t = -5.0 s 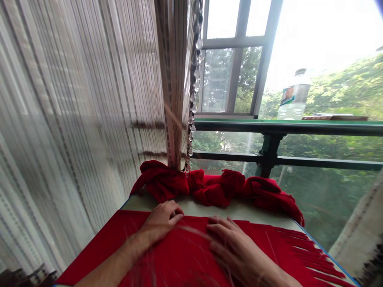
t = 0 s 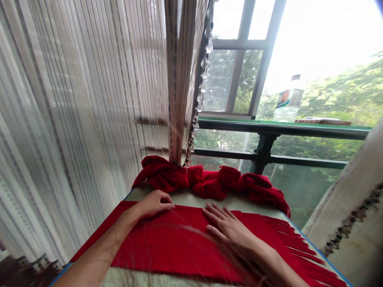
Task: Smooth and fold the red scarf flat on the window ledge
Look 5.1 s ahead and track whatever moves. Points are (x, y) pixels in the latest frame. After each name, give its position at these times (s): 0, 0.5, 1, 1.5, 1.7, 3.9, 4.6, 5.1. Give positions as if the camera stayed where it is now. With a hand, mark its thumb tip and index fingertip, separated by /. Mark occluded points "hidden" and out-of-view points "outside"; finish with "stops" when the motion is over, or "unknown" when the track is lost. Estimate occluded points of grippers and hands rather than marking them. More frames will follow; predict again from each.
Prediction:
flat red fringed scarf: (189, 239) (189, 236) (194, 234) (199, 232) stops
left hand: (175, 206)/(171, 208) (160, 189)/(149, 203) unknown

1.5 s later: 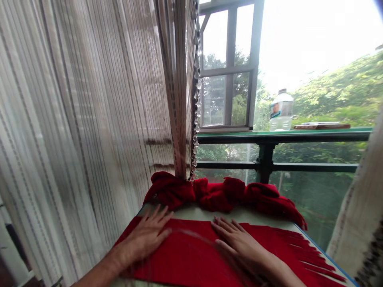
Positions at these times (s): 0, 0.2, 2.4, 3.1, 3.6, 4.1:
left hand: (173, 234)/(176, 216) (219, 274)/(218, 235) (206, 239)/(209, 223) (215, 263)/(214, 246) (213, 262)/(212, 253) unknown

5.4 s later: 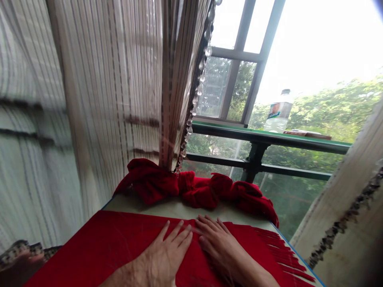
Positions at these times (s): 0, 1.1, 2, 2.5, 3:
left hand: outside/(196, 235) (193, 272)/(188, 217) (197, 256)/(189, 223) (178, 254)/(158, 220) (171, 236)/(158, 212)
right hand: (199, 238)/(193, 221) (191, 259)/(184, 222) (189, 253)/(187, 227) stops

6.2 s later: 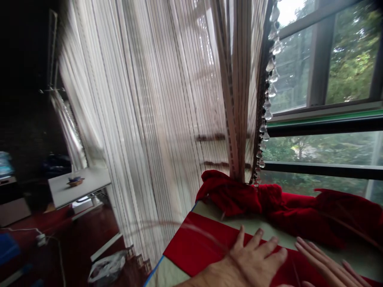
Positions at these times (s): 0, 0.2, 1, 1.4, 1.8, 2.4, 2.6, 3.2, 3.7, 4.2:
left hand: outside/(289, 248) outside/(300, 259) outside/(305, 262) outside/(319, 268) outside/(306, 255) outside/(320, 267) outside/(307, 261) (302, 277)/(277, 239) (298, 273)/(277, 238) outside/(294, 252)

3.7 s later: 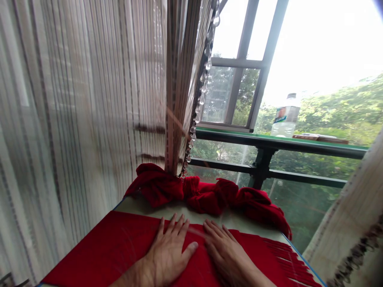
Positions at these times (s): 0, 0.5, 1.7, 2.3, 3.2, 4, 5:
flat red fringed scarf: (199, 255) (199, 255) (199, 255) (199, 255) (201, 260) (223, 251) (247, 259)
left hand: (195, 242)/(189, 220) (199, 250)/(197, 227) (196, 248)/(197, 226) (193, 239)/(197, 223) (191, 234)/(194, 220) outside (269, 245)/(252, 252)
right hand: (205, 240)/(202, 224) (201, 246)/(196, 227) unknown

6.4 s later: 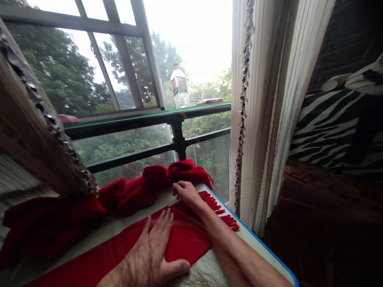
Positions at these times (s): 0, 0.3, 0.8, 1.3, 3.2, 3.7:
flat red fringed scarf: (147, 247) (141, 254) (134, 260) (132, 263) (111, 269) (109, 268)
left hand: (184, 266)/(175, 217) (175, 241)/(171, 214) (177, 237)/(167, 211) (177, 239)/(175, 214) (174, 269)/(168, 268) (173, 274)/(165, 268)
right hand: (169, 185)/(171, 189) (167, 190)/(172, 195) (168, 203)/(171, 211) (166, 204)/(173, 209) unknown

